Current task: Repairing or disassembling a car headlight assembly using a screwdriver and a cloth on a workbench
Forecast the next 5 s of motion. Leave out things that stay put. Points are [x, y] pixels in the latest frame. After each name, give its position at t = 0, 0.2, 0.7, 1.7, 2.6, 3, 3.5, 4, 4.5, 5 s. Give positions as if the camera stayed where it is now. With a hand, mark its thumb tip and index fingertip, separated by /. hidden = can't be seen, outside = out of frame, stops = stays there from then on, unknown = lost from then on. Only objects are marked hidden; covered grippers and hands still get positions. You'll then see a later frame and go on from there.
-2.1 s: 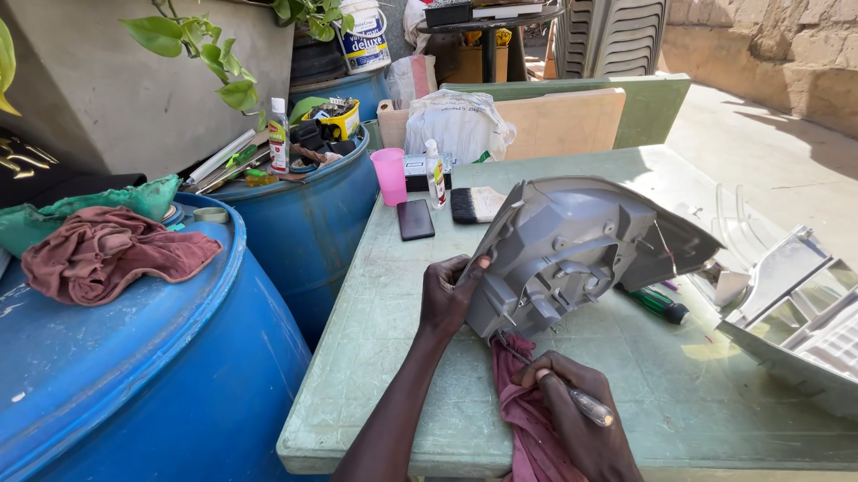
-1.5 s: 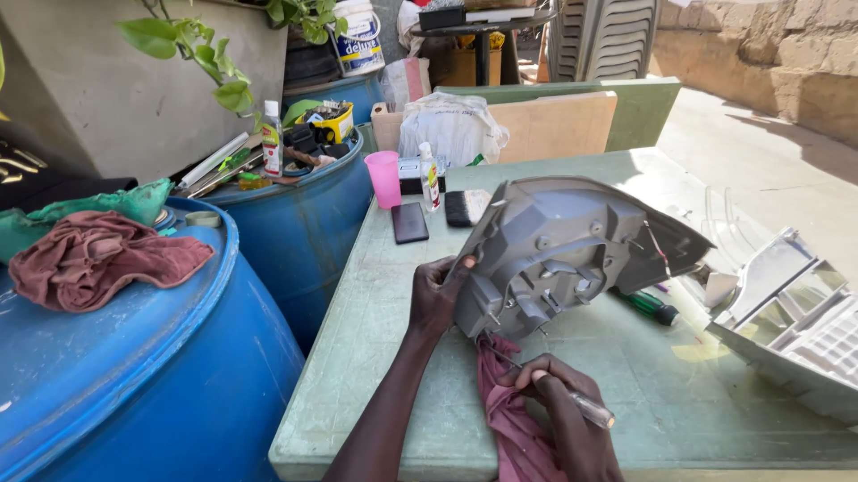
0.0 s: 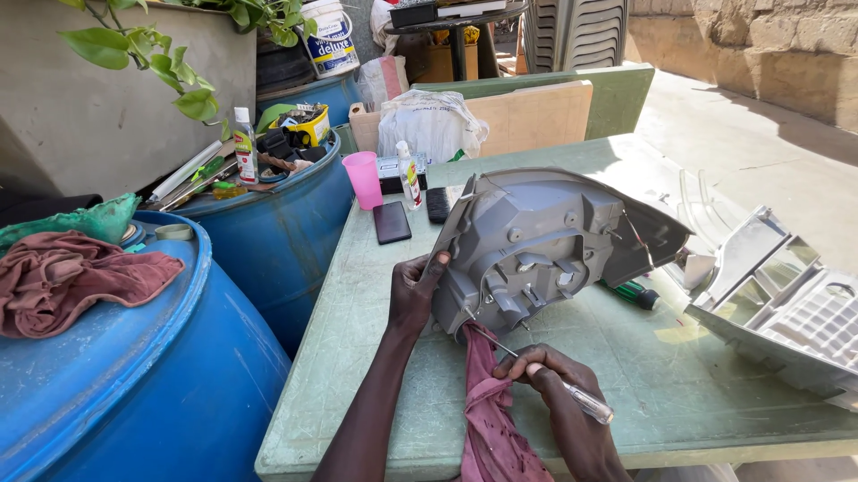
grey plastic headlight housing: [543, 245] [544, 249] [534, 241] [544, 272] [546, 271] [543, 274] [544, 272] [547, 273] stops
clear-handled screwdriver: [547, 376] [545, 383] [569, 381] [633, 367] [674, 370] [686, 362] [692, 356] [677, 367] stops
maroon cloth: [492, 418] [492, 422] [492, 383] [572, 373] [593, 375] [590, 380] [589, 387] [589, 396] [592, 398] [605, 394]
left hand: [446, 256]/[453, 270] [447, 259]/[459, 258] [437, 247]/[413, 278] [463, 268]/[473, 265] [463, 267]/[474, 275] [463, 269]/[474, 276] [463, 271]/[474, 274] [462, 272]/[472, 275] [465, 273]/[475, 272] [465, 271]/[472, 280]
right hand: [531, 367]/[510, 379] [531, 380]/[518, 398] [558, 381]/[541, 393] [615, 350]/[595, 362] [662, 361]/[635, 359] [669, 348]/[648, 340] [674, 334]/[655, 330] [665, 351]/[640, 349] [662, 347]/[645, 344] [666, 366]/[636, 363]

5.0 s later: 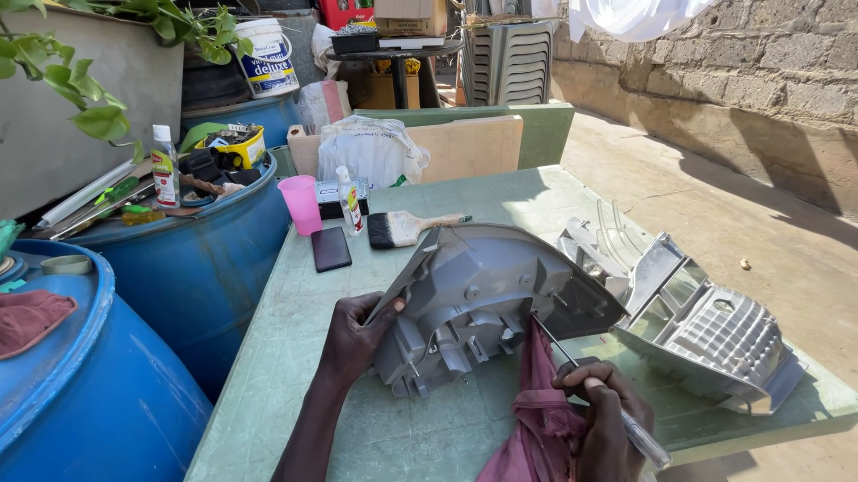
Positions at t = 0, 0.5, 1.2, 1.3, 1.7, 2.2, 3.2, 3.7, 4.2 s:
clear-handled screwdriver: [603, 394] [588, 381] [568, 369] [571, 369] [600, 359] [615, 361] [595, 385] [562, 387] [574, 384]
maroon cloth: [539, 420] [537, 418] [538, 419] [545, 421] [556, 419] [558, 418] [551, 425] [537, 427] [545, 426]
right hand: [591, 389]/[565, 388] [574, 372]/[552, 385] [550, 350]/[538, 374] [550, 356]/[532, 358] [566, 341]/[541, 363] [592, 337]/[546, 348] [571, 366]/[543, 363] [540, 368]/[515, 370] [553, 362]/[560, 401]

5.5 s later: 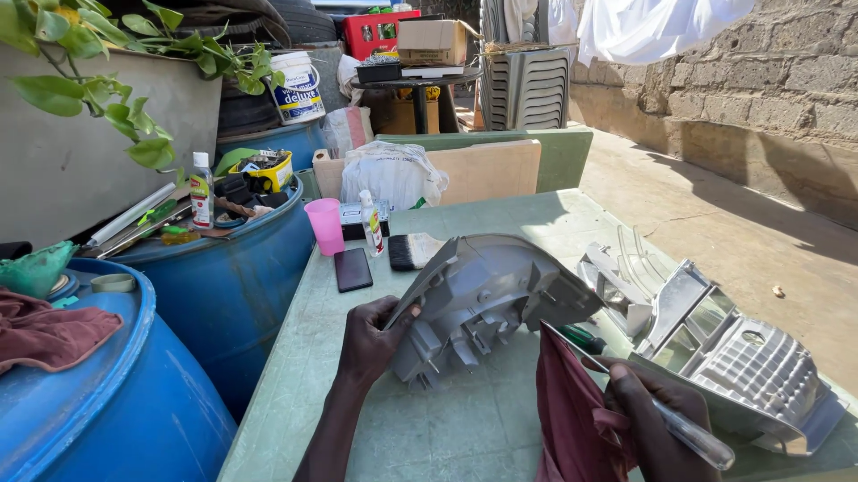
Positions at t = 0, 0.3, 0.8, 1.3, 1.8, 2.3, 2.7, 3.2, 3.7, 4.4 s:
grey plastic headlight housing: [483, 301] [483, 306] [497, 308] [484, 309] [495, 314] [498, 311] [434, 304] [461, 315] [473, 310] [454, 341]
clear-handled screwdriver: [641, 395] [609, 367] [590, 372] [598, 371] [590, 394] [583, 393] [643, 424] [669, 441] [571, 427] [549, 452]
maroon cloth: [576, 418] [563, 413] [559, 421] [557, 423] [555, 429] [552, 426] [571, 425] [573, 450] [544, 459] [536, 461]
left hand: [417, 308]/[409, 326] [414, 316]/[424, 272] [482, 262]/[446, 285] [469, 269]/[426, 293] [487, 274]/[451, 291] [488, 271]/[457, 287] [469, 224]/[427, 242] [535, 285]/[511, 243] [550, 287]/[523, 251] [530, 312]/[503, 274]
right hand: [617, 370]/[585, 365] [587, 342]/[559, 345] [573, 347]/[550, 367] [574, 348]/[568, 382] [565, 371]/[542, 392] [563, 372]/[536, 375] [629, 402]/[605, 392] [649, 417]/[620, 407] [555, 423]/[542, 421] [529, 435]/[543, 455]

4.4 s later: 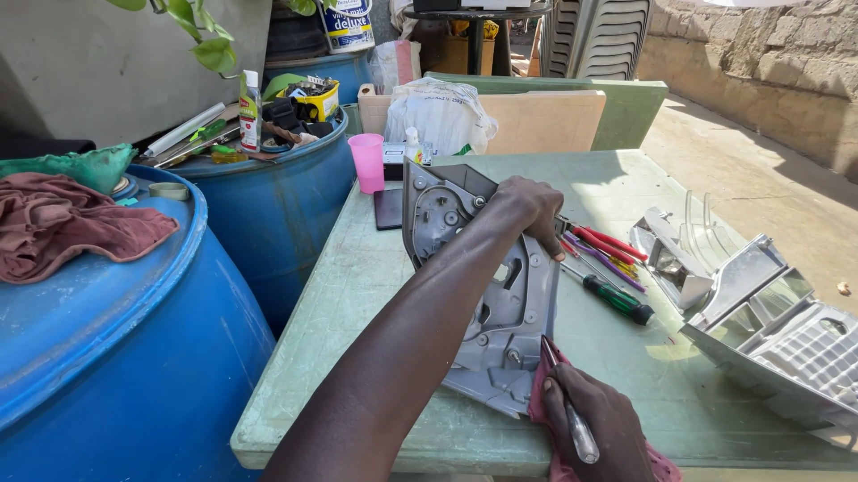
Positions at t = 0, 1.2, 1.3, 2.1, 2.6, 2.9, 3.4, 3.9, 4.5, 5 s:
grey plastic headlight housing: [483, 285] [463, 272] [462, 255] [559, 222] [554, 223] [582, 227] [583, 224] stops
clear-handled screwdriver: [567, 402] [610, 404] [599, 402] [532, 398] [593, 370] [623, 353] [625, 341] [616, 354] [629, 352] [596, 365]
maroon cloth: [552, 408] [556, 408] [558, 414] [510, 382] [527, 380] [534, 363] [531, 356] [531, 361] [538, 358] [529, 361]
left hand: [567, 265]/[544, 224] [390, 229]/[408, 252] [400, 211]/[409, 226] [470, 243]/[487, 236] [470, 240]/[452, 215] [500, 259]/[528, 264] [517, 256]/[525, 254] [515, 256]/[524, 260] [532, 262]/[525, 262] [529, 260]/[524, 266]
right hand: [548, 383]/[560, 403] [590, 382]/[583, 367] [579, 398]/[579, 386] [513, 390]/[502, 410] [582, 357]/[554, 368] [617, 336]/[598, 349] [617, 322]/[600, 335] [599, 337]/[577, 349] [615, 354]/[590, 361] [583, 360]/[567, 379]

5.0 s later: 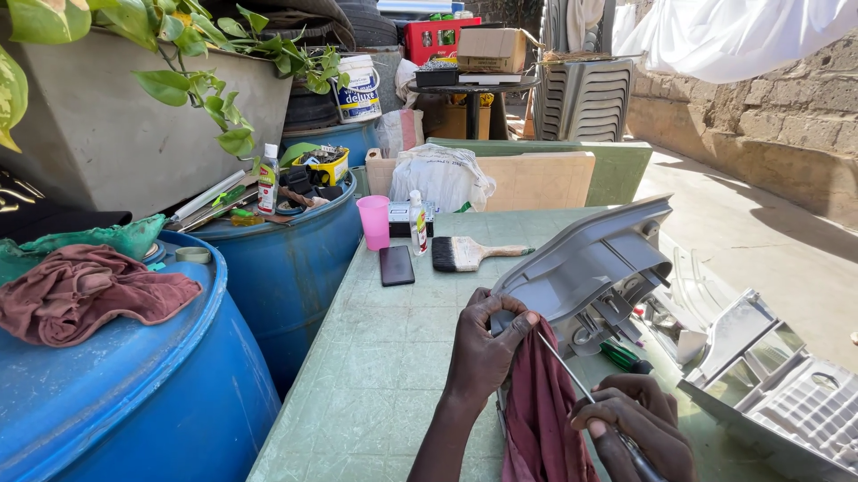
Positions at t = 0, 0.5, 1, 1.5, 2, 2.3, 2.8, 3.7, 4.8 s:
grey plastic headlight housing: [585, 276] [585, 276] [588, 276] [595, 280] [583, 278] [586, 280] [575, 284] [587, 287] [543, 272]
clear-handled screwdriver: [603, 415] [579, 413] [557, 412] [554, 406] [557, 412] [563, 409] [575, 426] [544, 437] [517, 419]
maroon cloth: [540, 412] [536, 406] [537, 409] [534, 413] [538, 398] [540, 401] [555, 425] [536, 440] [519, 434]
left hand: [534, 313]/[530, 319] [527, 309]/[532, 318] [543, 322]/[539, 319] [547, 327]/[543, 324] [542, 327]/[536, 318] [541, 327]/[541, 312] [503, 322]/[504, 281] [509, 321]/[516, 289] [460, 338]/[465, 328]
right hand: [591, 411]/[577, 430] [559, 416]/[545, 416] [543, 471]/[529, 408] [552, 400]/[546, 375] [548, 417]/[541, 397] [552, 419]/[562, 371] [575, 459]/[567, 414] [550, 469]/[544, 421] [517, 450]/[512, 404]

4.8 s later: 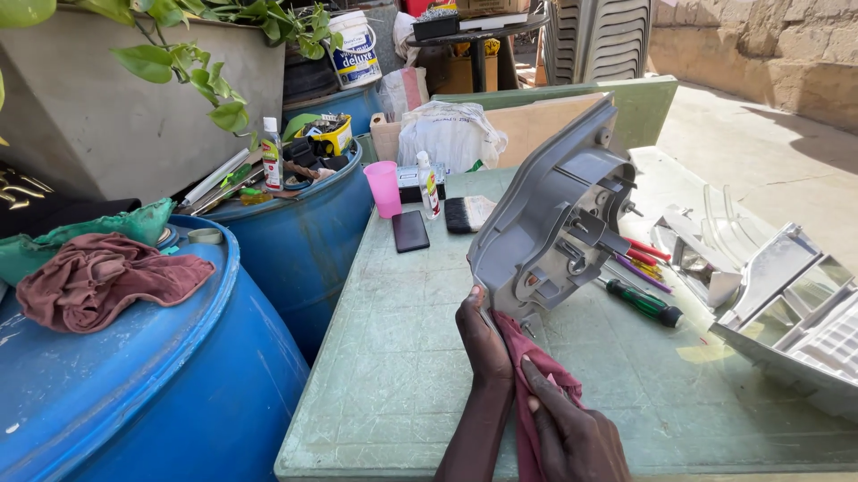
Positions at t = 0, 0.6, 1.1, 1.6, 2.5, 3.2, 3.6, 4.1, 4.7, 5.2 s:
grey plastic headlight housing: [554, 225] [549, 225] [545, 227] [546, 225] [548, 227] [554, 234] [552, 239] [546, 238] [531, 223] [515, 223]
clear-handled screwdriver: [534, 375] [546, 385] [556, 386] [547, 388] [621, 406] [671, 409] [634, 351] [657, 344] [565, 304] [623, 338]
maroon cloth: [532, 391] [535, 404] [541, 413] [531, 409] [584, 441] [584, 441] [584, 441] [604, 407] [538, 384] [554, 389]
left hand: [472, 299]/[477, 289] [469, 298]/[473, 286] [465, 297]/[468, 287] [465, 298]/[469, 287] [470, 294]/[474, 284] [473, 294]/[476, 285] [470, 287]/[477, 320] [482, 291]/[477, 319] [530, 308]/[506, 279] [503, 310]/[470, 290]
right hand: [535, 405]/[527, 361] [549, 410]/[538, 366] [558, 409]/[550, 366] [545, 407]/[537, 367] [614, 423]/[596, 408] [660, 418]/[649, 410] [605, 362]/[596, 344] [617, 349]/[621, 350] [526, 307]/[531, 314] [600, 344]/[606, 337]

